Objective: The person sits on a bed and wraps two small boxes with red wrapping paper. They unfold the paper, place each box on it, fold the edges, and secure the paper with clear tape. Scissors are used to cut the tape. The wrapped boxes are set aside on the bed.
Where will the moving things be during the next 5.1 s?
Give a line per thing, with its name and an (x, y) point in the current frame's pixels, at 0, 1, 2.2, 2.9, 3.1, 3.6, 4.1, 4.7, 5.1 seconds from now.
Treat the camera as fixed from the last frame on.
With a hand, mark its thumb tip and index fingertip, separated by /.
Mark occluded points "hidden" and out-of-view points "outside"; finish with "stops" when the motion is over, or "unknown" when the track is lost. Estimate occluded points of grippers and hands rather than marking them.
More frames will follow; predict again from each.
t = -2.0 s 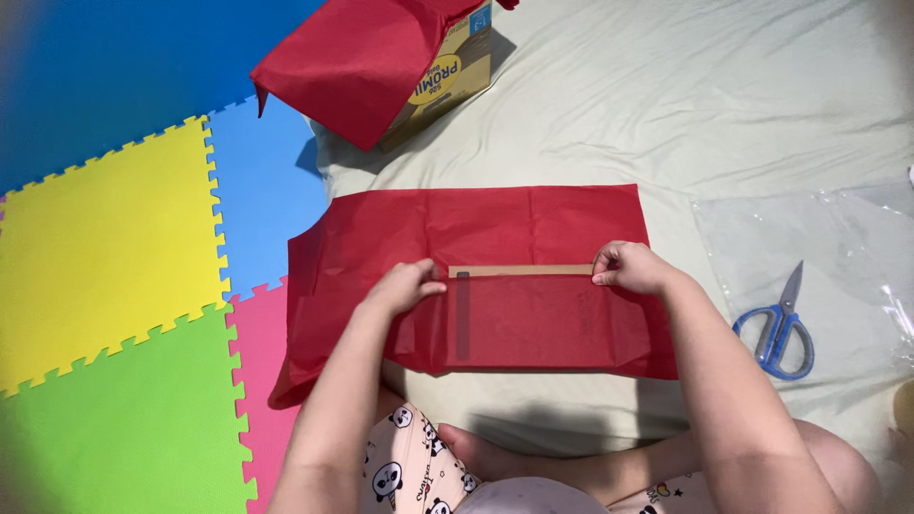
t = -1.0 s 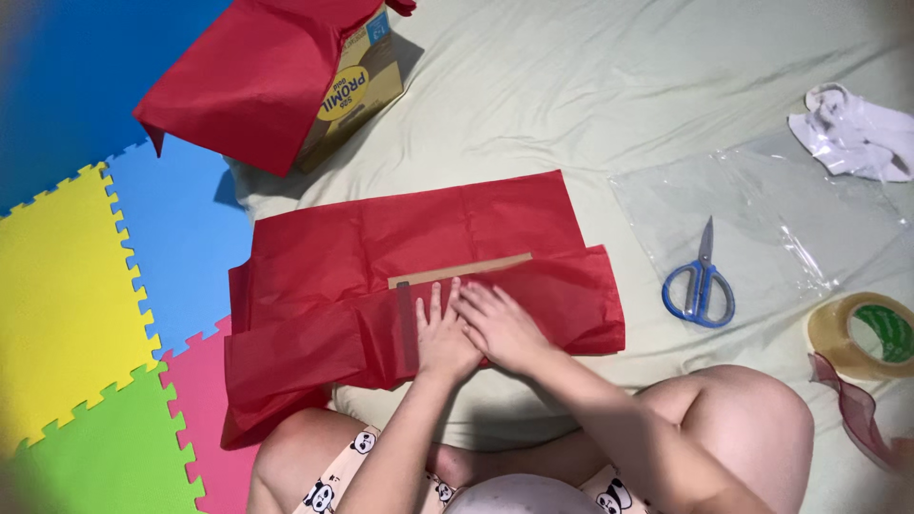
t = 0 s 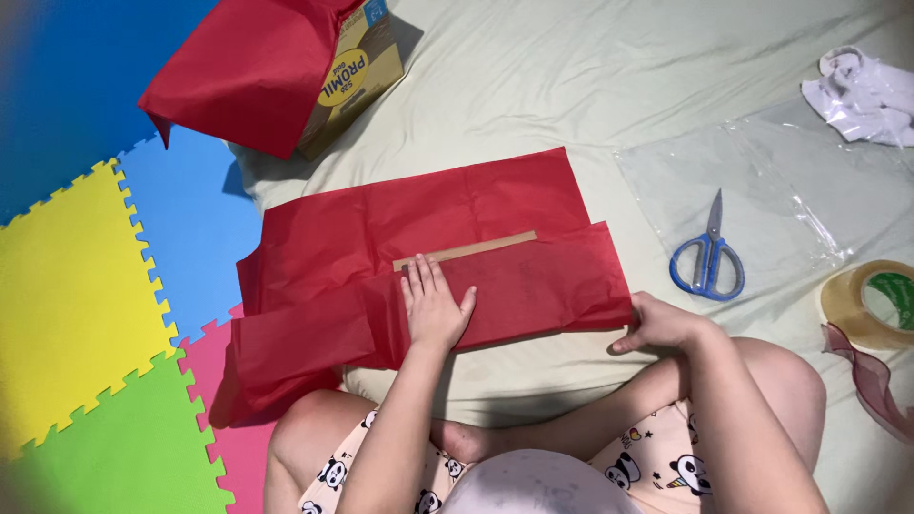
red wrapping paper sheet: (426, 278) (422, 274) (430, 292) (418, 294) (410, 299) (409, 326) (408, 328) (416, 310) (418, 302)
flat brown neck fan box: (466, 251) (466, 251) (461, 266) (484, 268) (483, 263) (486, 260) (493, 258) (507, 220) (507, 220)
left hand: (473, 287)/(427, 256) (473, 286)/(426, 256) (398, 311)/(369, 264) (367, 414)/(380, 389) (374, 405)/(384, 371) (405, 301)/(396, 269) (405, 298)/(394, 269) (407, 427)/(423, 374) (390, 446)/(392, 430)
right hand: (609, 347)/(598, 313) (632, 278)/(630, 270) (418, 257)/(410, 242) (395, 305)/(390, 264) (394, 301)/(390, 253) (400, 299)/(399, 244) (412, 295)/(410, 243) (627, 402)/(569, 367) (648, 391)/(636, 367)

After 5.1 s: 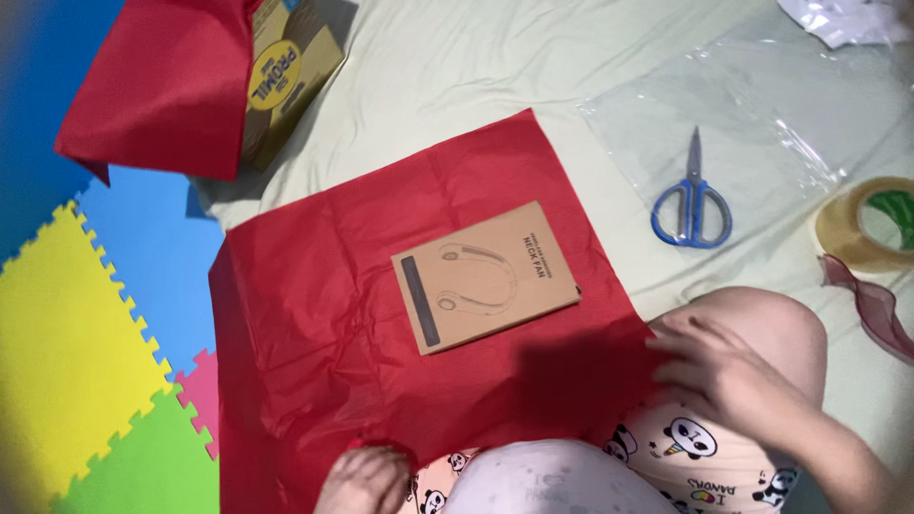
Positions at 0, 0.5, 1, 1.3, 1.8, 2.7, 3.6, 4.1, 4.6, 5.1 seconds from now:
red wrapping paper sheet: (407, 321) (423, 272) (416, 267) (413, 269) (412, 273) (405, 273) (393, 272) (388, 281) (377, 281) (380, 279)
roll of clear packing tape: (870, 227) (870, 227) (870, 227) (870, 227) (870, 227) (870, 227) (857, 181) (488, 262) (472, 244) (477, 244)
left hand: (403, 480)/(403, 463) (356, 318)/(355, 312) (355, 279)/(363, 262) (482, 295)/(478, 295) (504, 296)/(482, 254) (445, 263)/(422, 238) (436, 266)/(420, 237) (440, 269)/(443, 255) (436, 259)/(423, 250) (478, 271)/(468, 247)
right hand: (672, 393)/(654, 368) (599, 230)/(597, 230) (573, 207)/(578, 197) (570, 208)/(574, 202) (569, 208)/(576, 202) (573, 212)/(580, 208) (821, 227)/(859, 202) (506, 299)/(499, 272) (492, 286)/(492, 260) (497, 286)/(495, 262)

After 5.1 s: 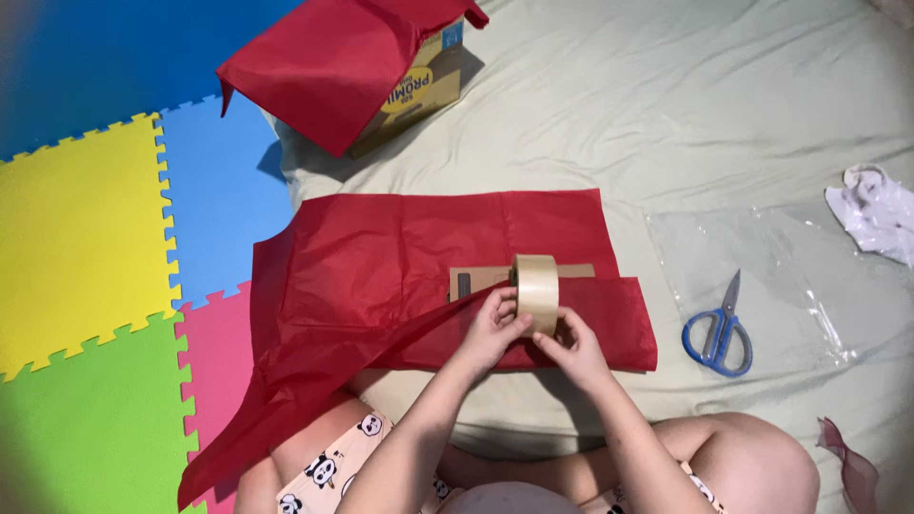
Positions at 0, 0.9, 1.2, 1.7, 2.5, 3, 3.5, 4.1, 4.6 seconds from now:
left hand: (527, 317)/(522, 294) (522, 341)/(530, 319) (527, 338)/(520, 306) (524, 334)/(517, 306) (529, 328)/(521, 301) (544, 324)/(535, 302) (551, 325)/(536, 301) (534, 311)/(547, 289) (538, 262)/(530, 278)
right hand: (536, 337)/(541, 316) (538, 325)/(535, 308) (533, 327)/(535, 299) (530, 308)/(535, 293) (538, 297)/(562, 273) (570, 303)/(566, 289) (565, 285)/(570, 275) (555, 299)/(561, 288) (562, 299)/(544, 290)

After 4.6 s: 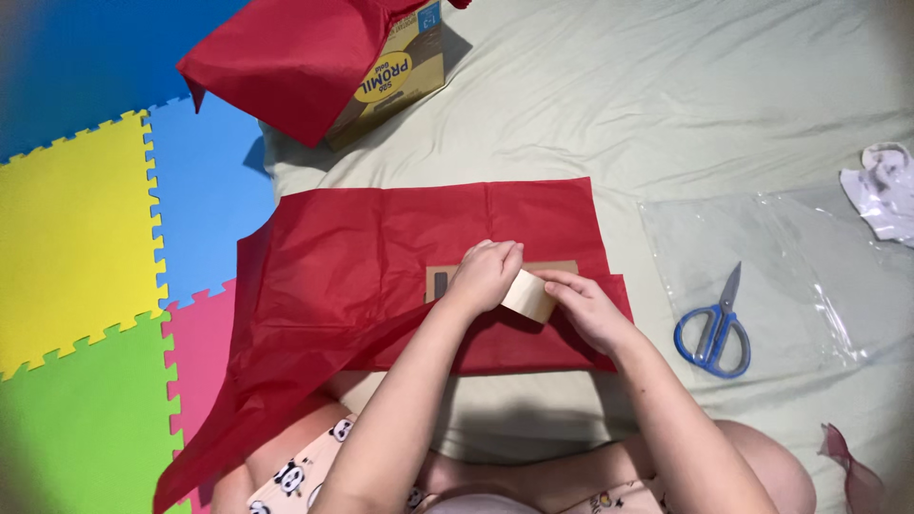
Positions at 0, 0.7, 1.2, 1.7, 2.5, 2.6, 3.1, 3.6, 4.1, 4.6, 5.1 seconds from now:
roll of clear packing tape: (524, 291) (518, 286) (521, 286) (526, 288) (527, 287) (528, 285) (564, 266) (582, 273) (575, 293) (573, 290) (591, 291)
left hand: (519, 247)/(513, 264) (525, 241)/(512, 256) (525, 239)/(514, 254) (536, 241)/(520, 259) (530, 239)/(516, 258) (530, 228)/(516, 233) (522, 267)/(526, 266) (546, 247)/(548, 259) (577, 266)/(568, 273) (559, 261)/(553, 272) (546, 252)/(552, 276)
right hand: (548, 287)/(531, 277) (540, 278)/(527, 275) (542, 282)/(528, 274) (548, 280)/(532, 276) (555, 279)/(534, 273) (559, 280)/(535, 273) (573, 308)/(603, 240) (601, 304)/(634, 247) (583, 333)/(586, 262) (590, 325)/(602, 260) (595, 323)/(627, 256)

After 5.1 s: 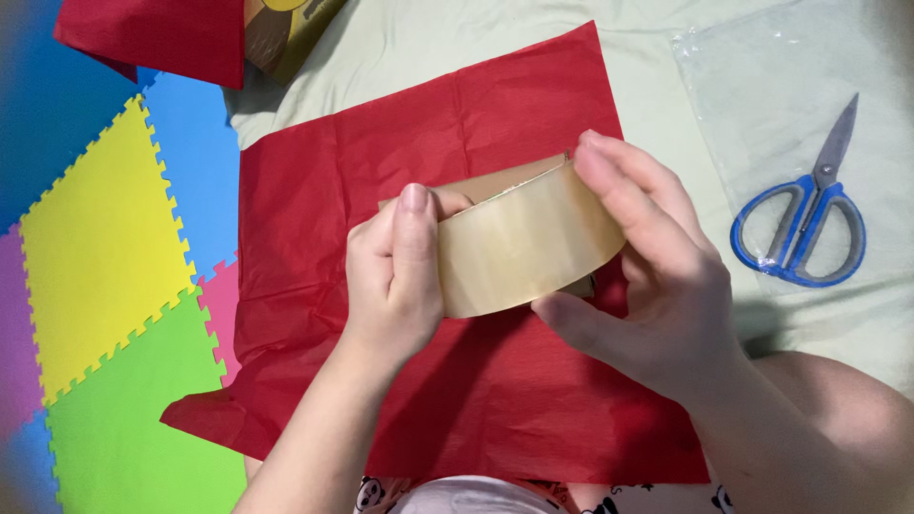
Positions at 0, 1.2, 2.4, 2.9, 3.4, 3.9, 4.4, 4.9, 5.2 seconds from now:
roll of clear packing tape: (526, 238) (498, 257) (456, 270) (490, 269) (466, 261) (500, 244) (505, 246) (511, 251) (513, 248)
left hand: (412, 191)/(472, 220) (398, 218)/(440, 250) (409, 209)/(436, 208) (475, 240)/(468, 200) (448, 215)/(463, 198) (510, 254)/(542, 254) (497, 242)/(499, 218) (501, 244)/(497, 215) (506, 230)/(504, 201)
right hand: (538, 298)/(584, 155) (572, 303)/(565, 173) (539, 320)/(494, 260) (540, 324)/(502, 270) (563, 327)/(516, 268) (560, 316)/(528, 248) (563, 297)/(532, 266) (582, 314)/(531, 251) (590, 318)/(534, 259)

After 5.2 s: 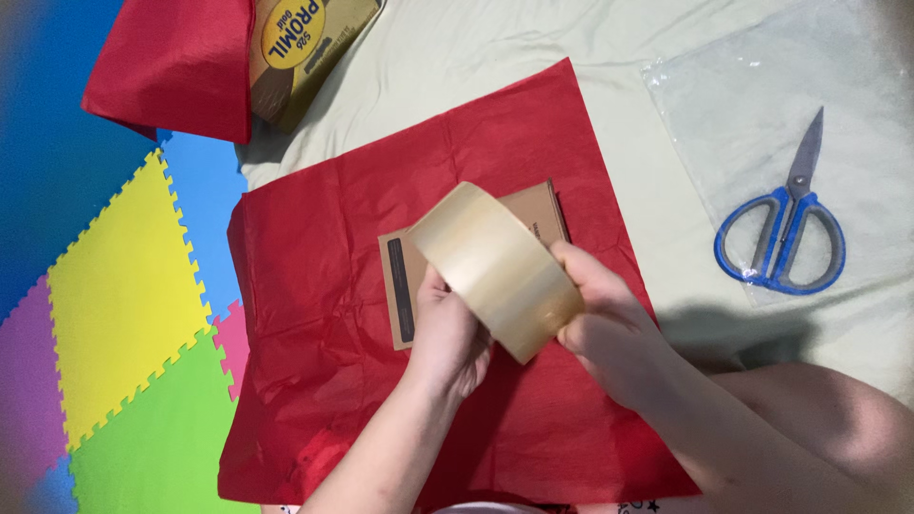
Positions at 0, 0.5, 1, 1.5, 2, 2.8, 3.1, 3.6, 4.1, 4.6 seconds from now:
roll of clear packing tape: (496, 271) (497, 269) (493, 267) (490, 265) (491, 262) (495, 266) (481, 253) (497, 258) (491, 244) (488, 249)
left hand: (490, 255)/(486, 228) (484, 269)/(482, 242) (481, 265)/(478, 237) (481, 264)/(476, 238) (481, 259)/(475, 232) (470, 239)/(458, 166) (430, 230)/(460, 155) (456, 244)/(499, 162) (448, 221)/(476, 147) (453, 232)/(478, 155)
right hand: (569, 334)/(516, 281) (572, 321)/(515, 265) (564, 305)/(521, 263) (576, 295)/(520, 255) (578, 279)/(521, 254) (574, 284)/(513, 238) (555, 254)/(554, 214) (571, 237)/(578, 241) (561, 255)/(569, 255) (544, 261)/(547, 242)

